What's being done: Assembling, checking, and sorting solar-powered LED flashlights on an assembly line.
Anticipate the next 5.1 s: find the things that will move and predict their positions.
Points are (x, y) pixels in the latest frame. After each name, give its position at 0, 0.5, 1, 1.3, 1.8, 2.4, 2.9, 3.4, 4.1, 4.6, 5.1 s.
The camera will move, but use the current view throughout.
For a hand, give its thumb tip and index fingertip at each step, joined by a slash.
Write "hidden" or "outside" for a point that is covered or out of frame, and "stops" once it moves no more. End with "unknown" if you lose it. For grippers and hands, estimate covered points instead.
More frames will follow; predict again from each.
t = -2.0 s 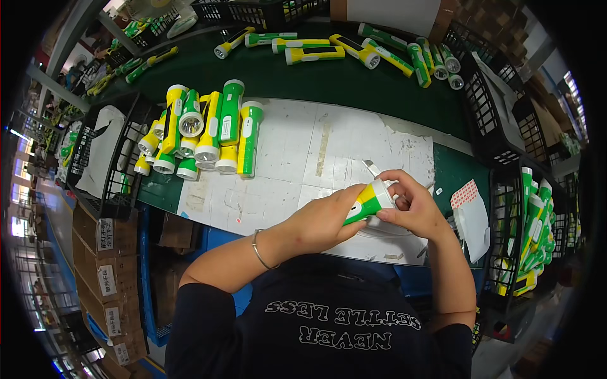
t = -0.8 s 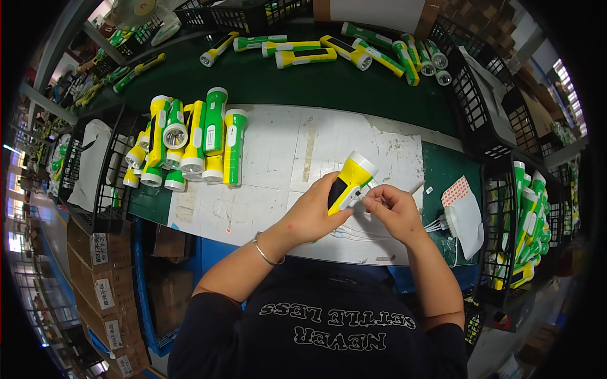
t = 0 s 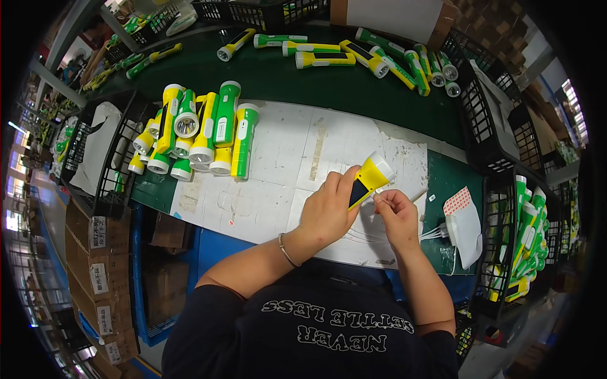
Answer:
green and yellow solar flashlight: (360, 188) (367, 214) (360, 202) (360, 202) (368, 190) (355, 196) (359, 200) (514, 188) (542, 242) (544, 237) (540, 236)
left hand: (356, 206)/(354, 170) (365, 237)/(366, 196) (349, 222)/(356, 186) (350, 217)/(364, 182) (363, 214)/(366, 177) (359, 171)/(372, 180) (365, 178)/(376, 182) (335, 160)/(366, 163) (338, 164)/(357, 164) (343, 152)/(358, 153) (345, 153)/(358, 155)
right hand: (375, 200)/(374, 199) (389, 186)/(388, 180) (384, 175)/(382, 183) (383, 173)/(385, 184) (406, 156)/(390, 173) (372, 221)/(361, 234) (342, 234)/(340, 249) (486, 211)/(486, 216) (517, 250)/(540, 236) (523, 248)/(543, 234) (530, 253)/(546, 236)

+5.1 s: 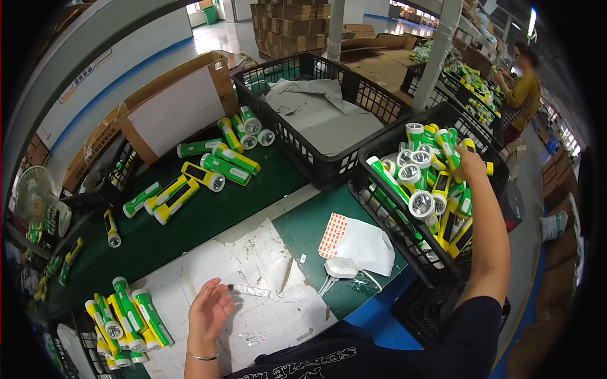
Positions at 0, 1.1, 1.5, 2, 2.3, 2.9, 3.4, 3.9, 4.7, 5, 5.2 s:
green and yellow solar flashlight: (226, 170) (226, 170) (226, 170) (226, 170) (227, 167) (229, 173) (226, 281) (237, 304) (234, 315) (229, 314) (223, 309)
left hand: (204, 290)/(216, 281) (199, 296)/(209, 288) (205, 293)/(215, 286) (216, 294)/(224, 285) (210, 309)/(218, 300) (215, 306)/(223, 298) (210, 274)/(230, 268) (219, 295)/(237, 290) (214, 307)/(228, 295) (209, 308)/(222, 295) (200, 307)/(213, 293)
right hand: (454, 177)/(455, 148) (447, 185)/(457, 160) (445, 160)/(466, 148) (342, 124)/(346, 111) (238, 186)/(248, 166) (238, 202)/(254, 187) (248, 329)/(267, 309) (270, 326)/(281, 320) (250, 337)/(256, 335) (245, 332)/(249, 330) (245, 336)/(251, 335)

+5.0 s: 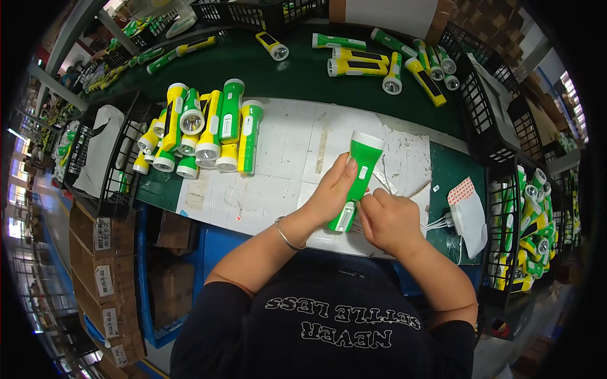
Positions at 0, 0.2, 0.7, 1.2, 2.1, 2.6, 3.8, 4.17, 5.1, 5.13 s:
green and yellow solar flashlight: (355, 183) (349, 175) (337, 169) (348, 189) (344, 182) (358, 180) (386, 159) (529, 197) hidden hidden
green and yellow solar flashlight: (394, 73) (394, 73) (394, 73) (394, 73) (394, 73) (394, 73) (394, 73) (394, 73) (387, 155) (383, 159)
white charging cable: (399, 206) (399, 206) (399, 206) (400, 199) (402, 186) (405, 194) hidden (399, 199) stops
left hand: (351, 161)/(364, 161) (345, 154)/(359, 153) (325, 144)/(344, 149) (359, 188)/(353, 172) (343, 206)/(339, 179) (360, 203)/(356, 174) (369, 184)/(368, 148) (357, 173)/(366, 159) (385, 184)/(383, 139) (382, 181)/(380, 143)
right hand: (361, 210)/(370, 210) (355, 214)/(365, 216) (340, 255)/(356, 253) (387, 185)/(395, 171) (376, 168)/(387, 169) (380, 186)/(381, 191) (389, 205)/(402, 182) (522, 216)/(526, 223) (407, 168)/(394, 140) (410, 167)/(397, 140)

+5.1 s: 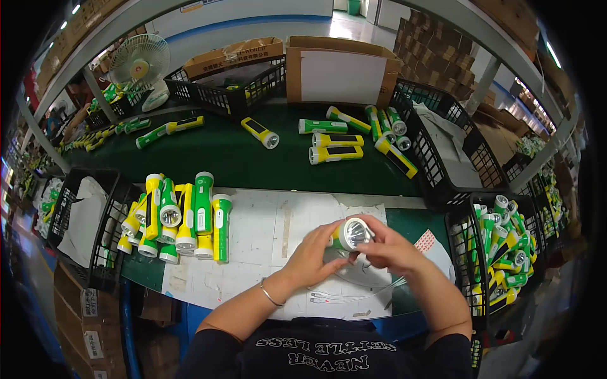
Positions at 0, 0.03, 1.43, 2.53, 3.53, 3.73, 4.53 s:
green and yellow solar flashlight: (345, 236) (342, 240) (320, 274) (310, 274) (305, 270) (307, 266) (320, 263)
left hand: (345, 262)/(339, 224) (342, 261)/(337, 227) (314, 252)/(328, 255) (320, 260)/(319, 254) (308, 294)/(302, 268) (312, 286)/(303, 261) (321, 279)/(312, 253)
right hand: (361, 249)/(350, 224) (363, 248)/(352, 223) (327, 300)/(334, 300) (329, 279)/(347, 285) (333, 273)/(338, 248) (330, 265)/(337, 258) (336, 270)/(337, 271)

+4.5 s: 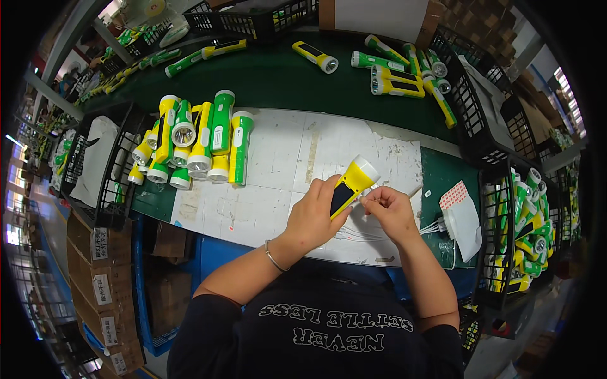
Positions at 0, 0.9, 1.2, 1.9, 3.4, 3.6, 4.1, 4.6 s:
green and yellow solar flashlight: (345, 192) (530, 204) (517, 209) hidden hidden hidden hidden hidden
green and yellow solar flashlight: (440, 103) (440, 103) (440, 103) (376, 158) (354, 226) (355, 228) (357, 223) (352, 203)
white charging cable: (389, 210) (404, 230) (404, 230) (404, 230) (404, 230) (404, 230) (404, 230) hidden
left hand: (345, 211)/(337, 179) (346, 188)/(350, 164) (341, 180)/(344, 159) (355, 159)/(363, 159) (370, 180)/(375, 176) (374, 181)/(379, 180) (364, 200)/(370, 199) (356, 181)/(362, 178)
right hand: (362, 202)/(363, 204) (519, 219)/(528, 227) (474, 142)/(483, 134) (380, 192)/(401, 182) (332, 266)/(331, 269) (330, 267)/(331, 268) (342, 252)/(337, 266) (365, 231)/(372, 229)

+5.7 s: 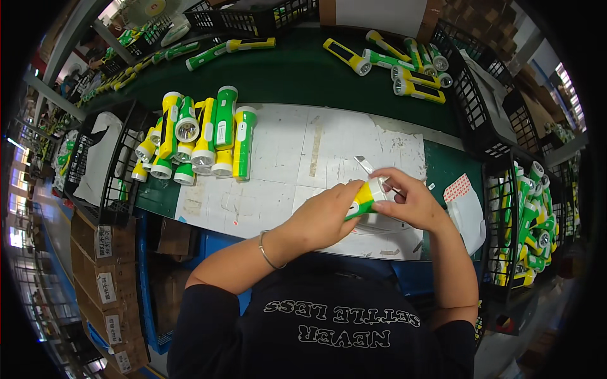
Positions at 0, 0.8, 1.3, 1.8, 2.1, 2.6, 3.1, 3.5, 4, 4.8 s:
green and yellow solar flashlight: (357, 203) (339, 192) (346, 188) (354, 185) (333, 173) (362, 206) (356, 206) (352, 199) (369, 188) (535, 194)
white charging cable: hidden (387, 204) (392, 204) (395, 203) (398, 225) hidden hidden hidden hidden (391, 215)
left hand: (355, 217)/(355, 186) (338, 220)/(335, 189) (348, 214)/(339, 181) (346, 206)/(341, 174) (339, 199)/(328, 165) (360, 238)/(362, 207) (364, 204)/(368, 189) (357, 180)/(363, 187) (351, 168)/(372, 173) (344, 168)/(361, 164)
right hand: (378, 206)/(379, 178) (364, 200)/(369, 186) (369, 198)/(371, 199) (370, 193)/(373, 200) (371, 217)/(375, 211) (379, 178)/(385, 184) (405, 170)/(385, 175) (393, 204)/(377, 211) (361, 235)/(362, 234) (449, 128)/(457, 120)

